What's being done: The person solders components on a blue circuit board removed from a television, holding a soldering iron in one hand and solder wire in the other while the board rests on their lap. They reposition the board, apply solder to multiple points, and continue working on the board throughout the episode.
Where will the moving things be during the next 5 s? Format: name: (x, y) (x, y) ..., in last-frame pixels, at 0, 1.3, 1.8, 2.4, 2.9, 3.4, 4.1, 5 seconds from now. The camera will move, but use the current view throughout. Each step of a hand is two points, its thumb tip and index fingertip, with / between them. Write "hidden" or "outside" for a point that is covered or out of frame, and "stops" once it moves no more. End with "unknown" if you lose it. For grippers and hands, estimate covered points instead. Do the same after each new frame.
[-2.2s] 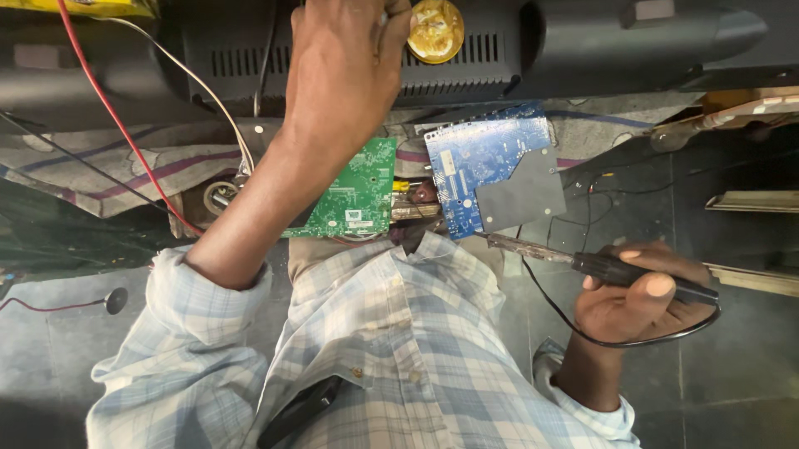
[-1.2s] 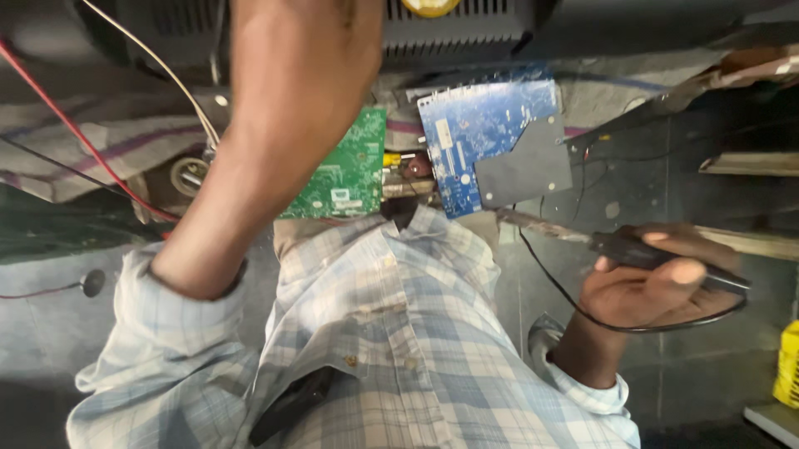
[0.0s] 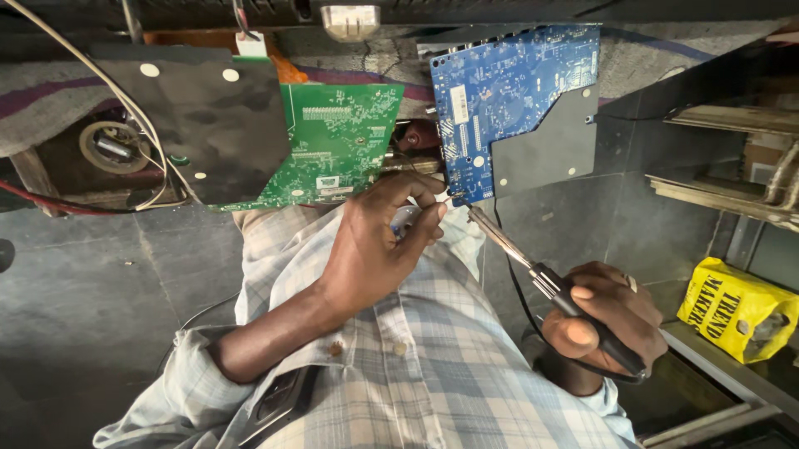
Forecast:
black-handled soldering iron: (556, 288) (551, 263) (557, 258) (557, 257) (557, 260) (550, 263) stops
small solder wire spool: (404, 221) (402, 217) (401, 219) (403, 218) (402, 220) (399, 221) (416, 240) (426, 233)
left hand: (441, 210)/(432, 206) (435, 205)/(432, 198) (438, 205)/(430, 202) (438, 206)/(431, 200) (437, 208)/(435, 200) (434, 207)/(430, 199) (427, 197)/(444, 207) (443, 197)/(454, 191)
right hand: (589, 323)/(595, 285) (563, 292)/(590, 252) (573, 287)/(598, 248) (572, 285)/(597, 246) (574, 288)/(596, 248) (563, 289)/(591, 251) stops

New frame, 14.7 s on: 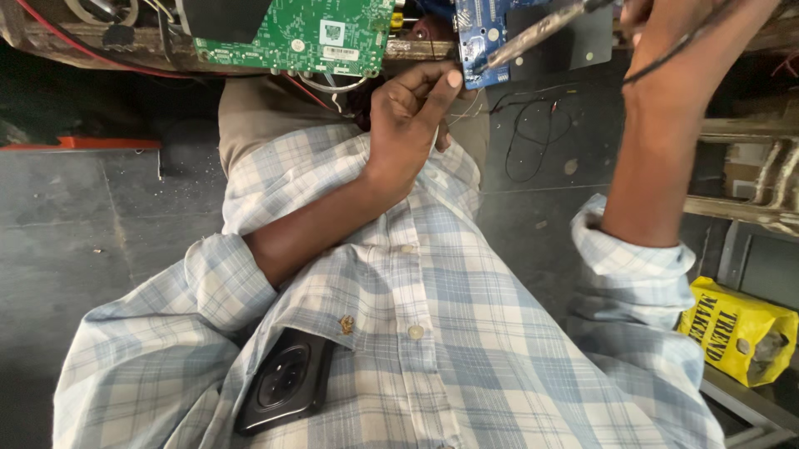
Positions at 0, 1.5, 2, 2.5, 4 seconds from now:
black-handled soldering iron: hidden (549, 160) (522, 174) (516, 177) (555, 127)
left hand: (454, 79)/(463, 72) (459, 55)/(487, 71) (452, 69)/(476, 81) (449, 71)/(473, 86) (454, 64)/(465, 95)

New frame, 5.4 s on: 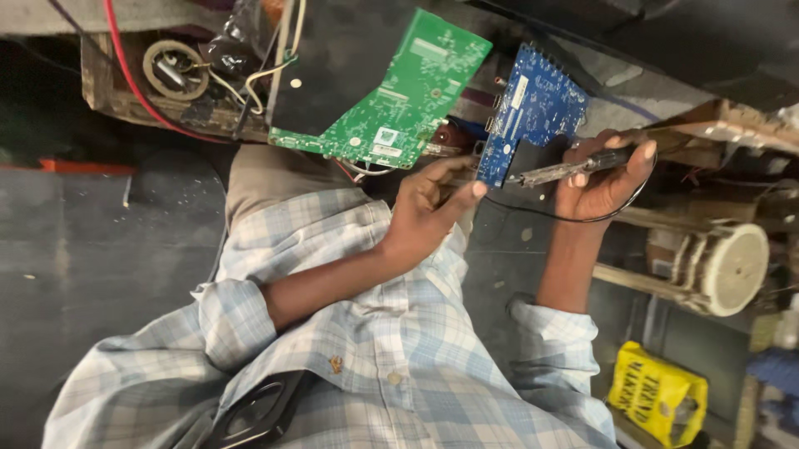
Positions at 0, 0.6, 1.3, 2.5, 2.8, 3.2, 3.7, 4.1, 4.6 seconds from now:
black-handled soldering iron: (587, 163) (578, 202) (508, 221) (505, 226) (501, 225) (500, 220) (497, 219) (503, 219) (504, 251)
blue circuit board: (531, 115) (485, 207) (434, 240) (440, 238) (439, 237) (438, 237) (435, 237) stops
left hand: (479, 188)/(480, 161) (456, 193)/(461, 182) (406, 187)/(411, 205) (406, 185)/(417, 182) (409, 185)/(420, 180) (413, 183)/(427, 181) (408, 182)/(421, 184) stops
right hand: (659, 147)/(615, 148) (642, 214)/(611, 201) (559, 233)/(530, 222) (552, 230)/(531, 232) (550, 229)/(526, 226) (548, 224)/(519, 222) (547, 223)/(517, 223) (552, 231)/(526, 223) (520, 271)/(521, 249)

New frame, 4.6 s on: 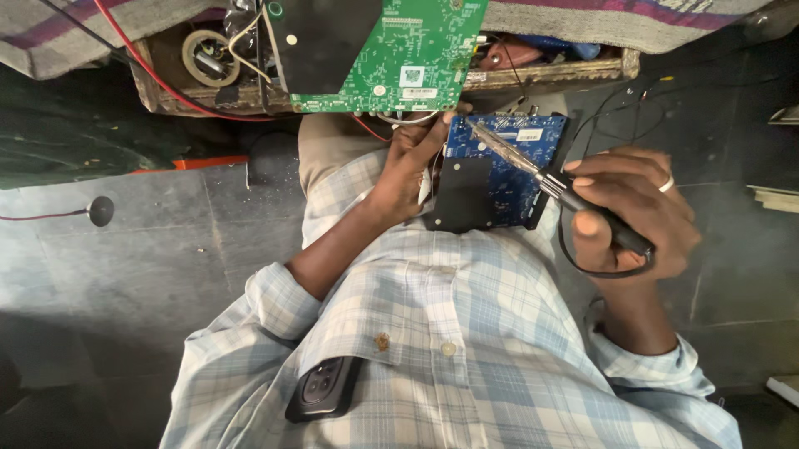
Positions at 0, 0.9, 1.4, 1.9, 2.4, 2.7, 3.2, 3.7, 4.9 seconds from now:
black-handled soldering iron: (556, 187) (506, 175) (495, 149) (510, 166) (549, 180) (557, 177) (689, 201) (797, 216) outside
blue circuit board: (497, 172) (479, 172) (467, 178) (467, 181) (479, 174) (483, 174) (500, 189) (542, 218) (530, 211)
left hand: (447, 121)/(468, 113) (444, 119)/(465, 114) (447, 122)/(471, 121) (449, 126)/(474, 122) (450, 120)/(469, 117) (454, 119)/(476, 120) (497, 168)/(517, 159) (527, 246)/(551, 242) (526, 252)/(549, 245)
right hand: (573, 212)/(586, 182) (504, 197)/(535, 171) (493, 165)/(520, 147) (514, 179)/(542, 163) (566, 194)/(593, 164) (589, 195)/(606, 167) (793, 243)/(769, 204) outside outside

